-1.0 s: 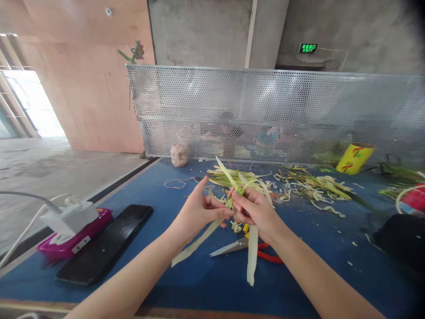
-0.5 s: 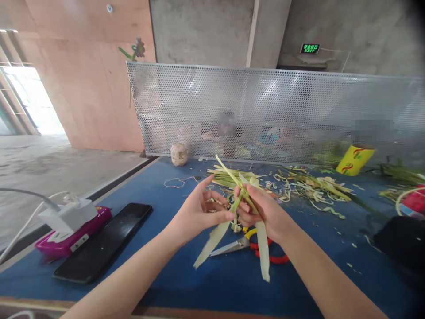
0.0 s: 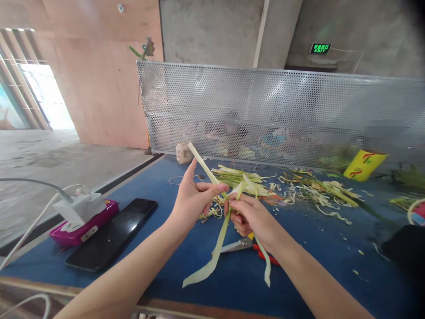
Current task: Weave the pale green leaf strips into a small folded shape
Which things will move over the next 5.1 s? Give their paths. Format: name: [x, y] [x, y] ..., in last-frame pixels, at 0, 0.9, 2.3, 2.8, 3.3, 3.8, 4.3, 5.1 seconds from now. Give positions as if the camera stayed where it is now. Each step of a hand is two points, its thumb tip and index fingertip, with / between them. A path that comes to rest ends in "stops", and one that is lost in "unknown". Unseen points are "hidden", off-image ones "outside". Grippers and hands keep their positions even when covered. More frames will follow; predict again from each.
tied bundle of pale green leaf strips: [228, 204] [233, 207] [219, 211] [225, 204] [225, 204] [228, 210] stops
loose pale leaf strip: hidden [268, 196] [285, 178] [279, 184] [275, 184] [271, 191] [261, 190] [250, 185]
left hand: [227, 185]/[196, 160] [239, 219]/[210, 176] [237, 207]/[214, 173] [225, 187]/[214, 173] [224, 187]/[216, 174] [229, 199]/[214, 179] [225, 205]/[213, 180] [235, 208]/[221, 182]
right hand: [228, 201]/[229, 212] [231, 198]/[231, 203] [273, 173]/[252, 177] [257, 179]/[246, 186] [255, 180]/[244, 189] [247, 186]/[238, 197] [240, 192]/[235, 199] [267, 188]/[267, 195]

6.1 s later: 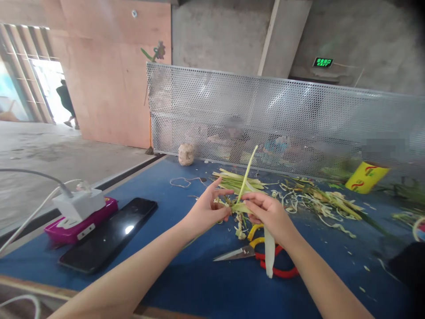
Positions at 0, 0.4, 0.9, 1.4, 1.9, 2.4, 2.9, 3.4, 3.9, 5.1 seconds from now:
tied bundle of pale green leaf strips: [236, 206] [228, 202] [225, 212] [224, 210] [236, 207] [237, 217] [228, 217] [225, 215] [237, 228] [241, 235]
left hand: [234, 209]/[224, 177] [236, 208]/[226, 184] [231, 199]/[219, 182] [226, 197]/[213, 183] [224, 190]/[217, 182] [238, 207]/[223, 182] [233, 205]/[217, 173] [218, 188]/[222, 185] [227, 192]/[228, 184] [217, 189]/[221, 184]
right hand: [243, 201]/[241, 200] [244, 202]/[243, 186] [242, 211]/[232, 199] [236, 216]/[229, 213] [240, 198]/[241, 208] [236, 205]/[236, 208] [235, 206]/[228, 206] [238, 214]/[228, 212] [237, 202]/[234, 205] [245, 201]/[243, 204]

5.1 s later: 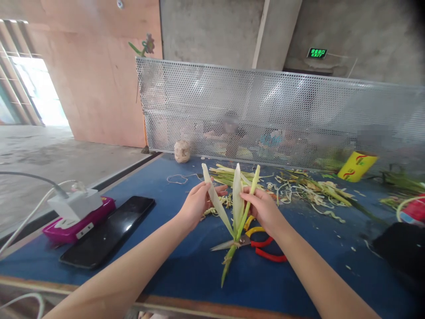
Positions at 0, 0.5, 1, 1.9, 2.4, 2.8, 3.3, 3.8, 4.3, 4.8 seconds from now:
tied bundle of pale green leaf strips: [236, 226] [234, 232] [235, 235] [240, 242] [231, 243] [228, 247] [233, 244] [238, 247] [238, 245] [233, 231]
left hand: [212, 184]/[216, 178] [232, 195]/[218, 174] [233, 198]/[215, 173] [236, 204]/[221, 175] [234, 199]/[223, 174] [233, 197]/[220, 172] [230, 196]/[219, 174] [225, 201]/[221, 180] [224, 200]/[221, 188] [223, 184]/[208, 172]
right hand: [239, 194]/[237, 196] [232, 198]/[235, 201] [232, 196]/[233, 197] [237, 202]/[237, 205] [232, 200]/[232, 203] [231, 196]/[229, 205] [236, 198]/[239, 208] [228, 203]/[224, 205] [246, 215]/[245, 219] [226, 208]/[228, 203]

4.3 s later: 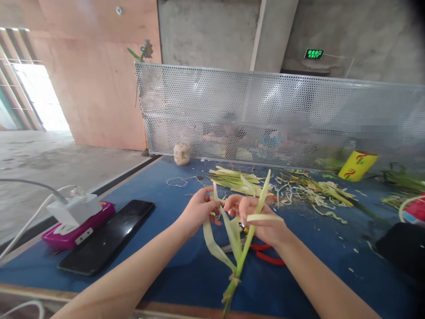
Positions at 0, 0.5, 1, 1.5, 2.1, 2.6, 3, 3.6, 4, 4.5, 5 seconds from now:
tied bundle of pale green leaf strips: [238, 248] [234, 234] [235, 222] [239, 220] [239, 215] [247, 217] [242, 216] [234, 212] [223, 206] [229, 210] [231, 212]
left hand: [224, 203]/[221, 191] [223, 187]/[208, 174] [233, 205]/[217, 176] [232, 206]/[220, 173] [231, 213]/[230, 177] [236, 231]/[253, 213] [230, 193]/[222, 183] [241, 211]/[228, 192] [228, 193]/[220, 186] [234, 204]/[221, 185] [223, 199]/[216, 187]
right hand: [246, 219]/[245, 222] [226, 211]/[228, 205] [231, 201]/[234, 203] [232, 199]/[233, 201] [236, 195]/[238, 200] [247, 186]/[247, 190] [245, 189]/[240, 197] [243, 194]/[243, 202] [239, 204]/[242, 201] [232, 202]/[231, 202] [239, 194]/[237, 199]

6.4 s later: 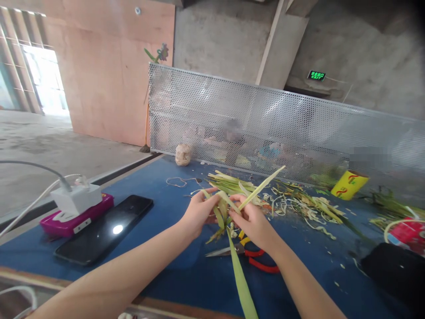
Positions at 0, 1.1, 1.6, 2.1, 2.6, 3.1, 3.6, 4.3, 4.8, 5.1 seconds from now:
tied bundle of pale green leaf strips: [226, 215] [229, 217] [226, 216] [233, 211] [237, 212] [231, 202] [228, 198] [227, 204] stops
left hand: [223, 195]/[219, 191] [236, 211]/[213, 183] [233, 205]/[216, 184] [234, 199]/[216, 189] [234, 210]/[221, 191] [232, 205]/[224, 185] [229, 200]/[229, 185] [230, 206]/[227, 184] [225, 204]/[229, 188] unknown
right hand: [230, 212]/[226, 204] [236, 202]/[239, 203] [238, 203]/[240, 201] [245, 195]/[248, 197] [250, 193]/[257, 194] [248, 195]/[254, 193] [245, 194]/[248, 199] [238, 203]/[238, 206] [237, 209]/[233, 207] [238, 207]/[234, 207]

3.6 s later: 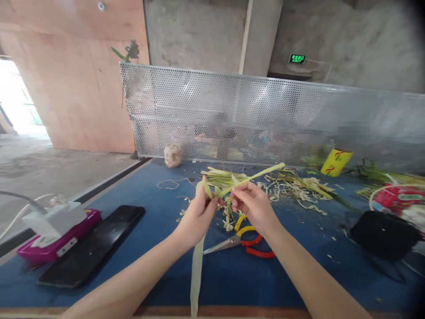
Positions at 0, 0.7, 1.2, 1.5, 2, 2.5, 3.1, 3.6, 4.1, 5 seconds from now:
right hand: [234, 188]/[237, 193] [227, 198]/[228, 201] [227, 205]/[224, 203] [228, 202]/[224, 203] [229, 201]/[222, 199] [229, 196]/[227, 201] [228, 200]/[232, 208] [229, 192]/[234, 197] [230, 192]/[235, 197] [223, 201]/[238, 225]

